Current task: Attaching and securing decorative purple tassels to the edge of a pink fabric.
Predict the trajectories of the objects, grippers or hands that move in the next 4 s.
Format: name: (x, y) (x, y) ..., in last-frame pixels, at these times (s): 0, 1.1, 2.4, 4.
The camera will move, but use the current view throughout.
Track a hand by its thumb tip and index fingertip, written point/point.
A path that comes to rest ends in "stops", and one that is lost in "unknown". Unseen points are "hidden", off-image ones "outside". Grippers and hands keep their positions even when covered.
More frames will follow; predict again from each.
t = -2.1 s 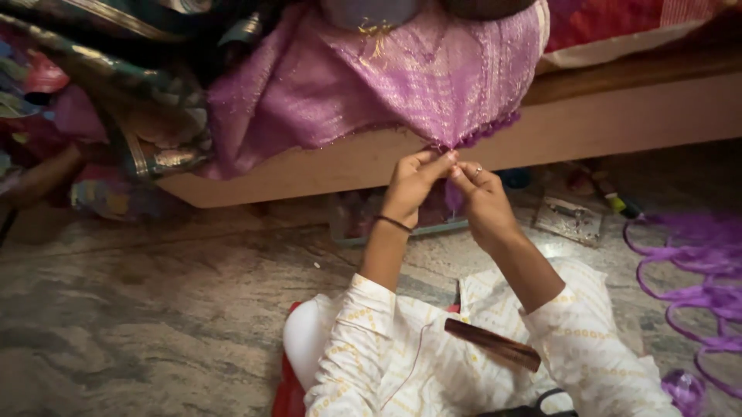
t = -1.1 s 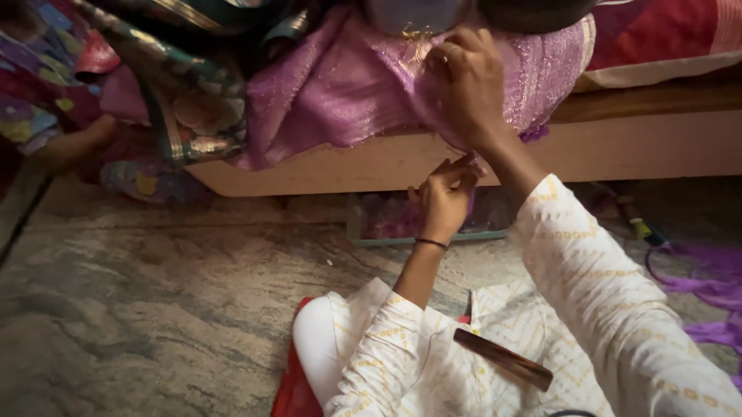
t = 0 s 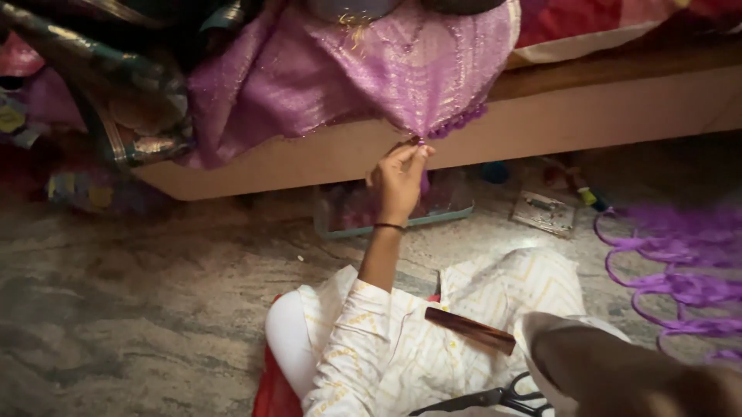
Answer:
right hand: (470, 258)/(464, 268) (624, 408)/outside (605, 405)/(585, 393) outside

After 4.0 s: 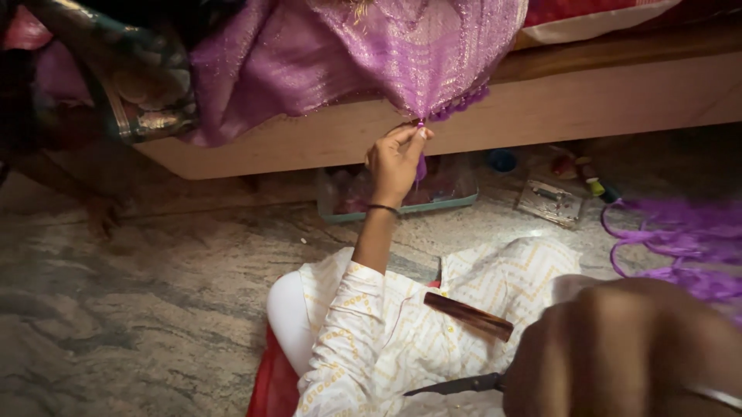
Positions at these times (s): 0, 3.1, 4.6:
right hand: outside (671, 345)/(649, 380) unknown

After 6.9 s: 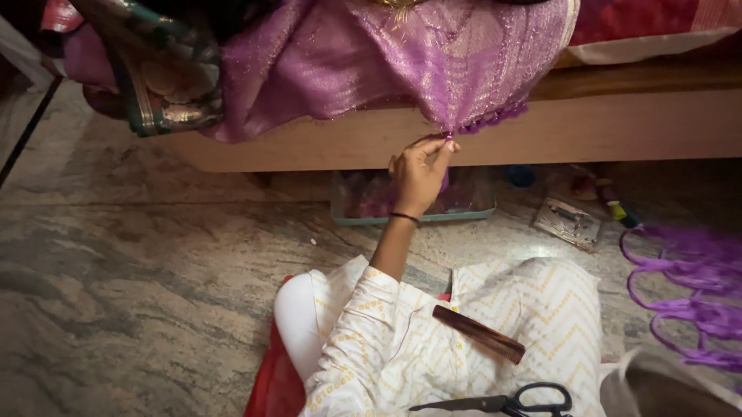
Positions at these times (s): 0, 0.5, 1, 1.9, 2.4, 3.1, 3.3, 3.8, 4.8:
purple tassel thread bundle: (445, 180) (441, 182) (442, 174) (429, 168) (426, 178) (428, 175) (421, 174) (424, 177) (435, 182)
pink fabric with tassels: (397, 60) (390, 68) (389, 64) (391, 71) (394, 72) (393, 71) (384, 67) (381, 66) (386, 71)
left hand: (450, 143)/(452, 146) (448, 146)/(450, 149) (449, 142)/(450, 145) (445, 155)/(444, 155) (437, 154)/(433, 152) (441, 155)/(443, 155) (437, 155)/(437, 155) (436, 154)/(432, 151) (435, 154)/(443, 156)

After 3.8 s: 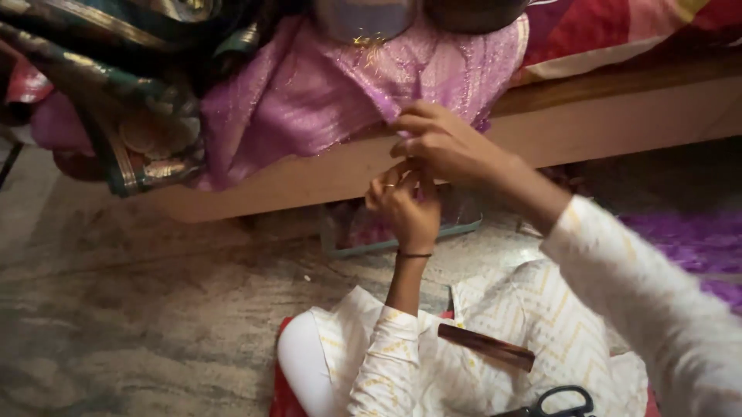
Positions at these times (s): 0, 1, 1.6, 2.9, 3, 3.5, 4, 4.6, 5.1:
purple tassel thread bundle: (420, 191) (430, 194) (415, 182) (441, 188) (443, 189) (427, 173) (439, 188) (435, 182) (442, 186)
short gold thread: hidden (432, 164) hidden hidden hidden hidden hidden (400, 134) (419, 148)
left hand: (428, 168)/(424, 165) (427, 167)/(434, 168) (424, 163)/(421, 160) (440, 158)/(432, 155) (439, 155)/(435, 157) (438, 158)/(434, 163) (440, 162)/(433, 160) (429, 147)/(428, 144) (436, 155)/(431, 152)
right hand: (404, 172)/(407, 159) (435, 170)/(431, 166) (400, 143)/(403, 140) (452, 155)/(446, 146) (458, 151)/(449, 141) (445, 148)/(444, 138) (447, 148)/(442, 149) (446, 155)/(446, 154) (445, 156)/(440, 149)

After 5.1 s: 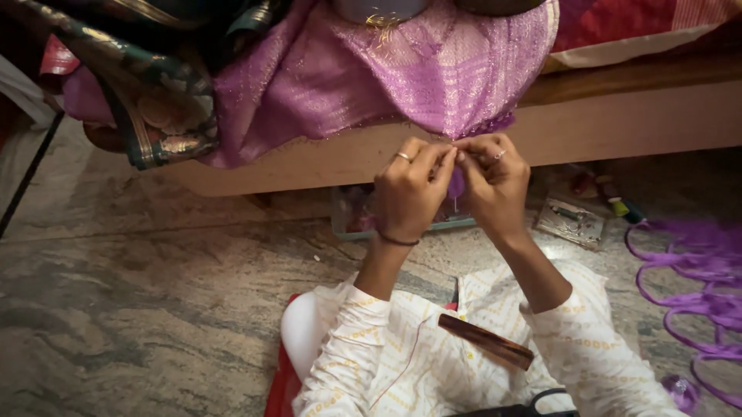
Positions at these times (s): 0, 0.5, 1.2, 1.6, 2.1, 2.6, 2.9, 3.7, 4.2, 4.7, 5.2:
purple tassel thread bundle: (456, 183) (454, 181) (451, 181) (442, 181) (453, 188) (447, 179) (456, 165) (466, 166) (459, 186) (441, 161) (448, 169)
short gold thread: (435, 143) (454, 158) (405, 127) hidden hidden hidden (453, 128) hidden hidden hidden (434, 144)
left hand: (451, 151)/(446, 147) (443, 146)/(445, 147) (437, 143)/(432, 143) (453, 150)/(450, 143) (449, 137)/(443, 133) (445, 135)/(441, 136) (440, 132)/(437, 134) (466, 121)/(477, 130) (447, 150)/(446, 161) (431, 157)/(434, 154) (424, 148)/(428, 150)
right hand: (461, 152)/(457, 145) (471, 152)/(471, 150) (466, 152)/(464, 151) (465, 143)/(466, 140) (458, 133)/(456, 126) (456, 145)/(457, 137) (473, 130)/(478, 127) (487, 115)/(488, 115) (469, 167)/(469, 164) (534, 375)/(541, 368) outside/(551, 413)

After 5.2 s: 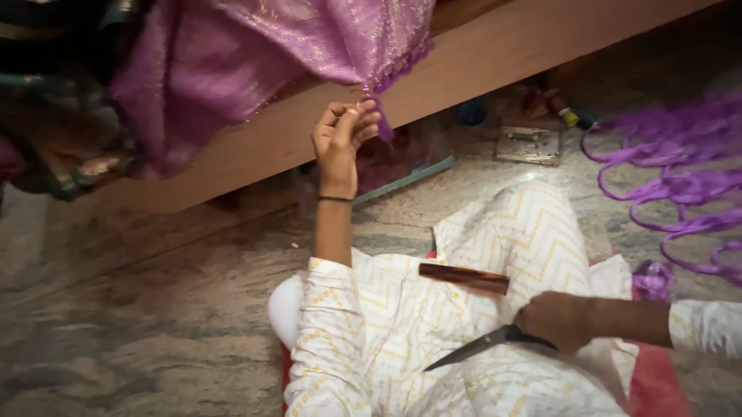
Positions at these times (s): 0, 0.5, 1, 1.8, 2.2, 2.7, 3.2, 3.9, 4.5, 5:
black scissors: (508, 334) (468, 194) (448, 170) (480, 159) (464, 119) (437, 94) (431, 94) (433, 98) (467, 146) (497, 325)
purple tassel thread bundle: (381, 124) (370, 134) (373, 140) (376, 123) (368, 127) (364, 144) (368, 146) (371, 147) (367, 150) (381, 153)
pink fabric with tassels: (281, 56) (281, 56) (281, 56) (281, 47) (270, 41) (273, 35) (277, 38) (282, 44) stops
left hand: (352, 109)/(357, 110) (342, 115)/(348, 116) (345, 120)/(350, 123) (366, 97)/(363, 90) (357, 99)/(369, 97) (358, 110)/(371, 109) (364, 113)/(375, 120) (364, 115)/(374, 115) (351, 120)/(362, 118) (366, 125)/(376, 122)
right hand: (551, 340)/(541, 333) (491, 233)/(509, 233) (475, 193)/(489, 202) (500, 186)/(519, 197) (491, 165)/(498, 152) (474, 148)/(502, 120) (464, 146)/(491, 118) (464, 143)/(485, 119) (491, 191)/(502, 179) (528, 318)/(509, 302)

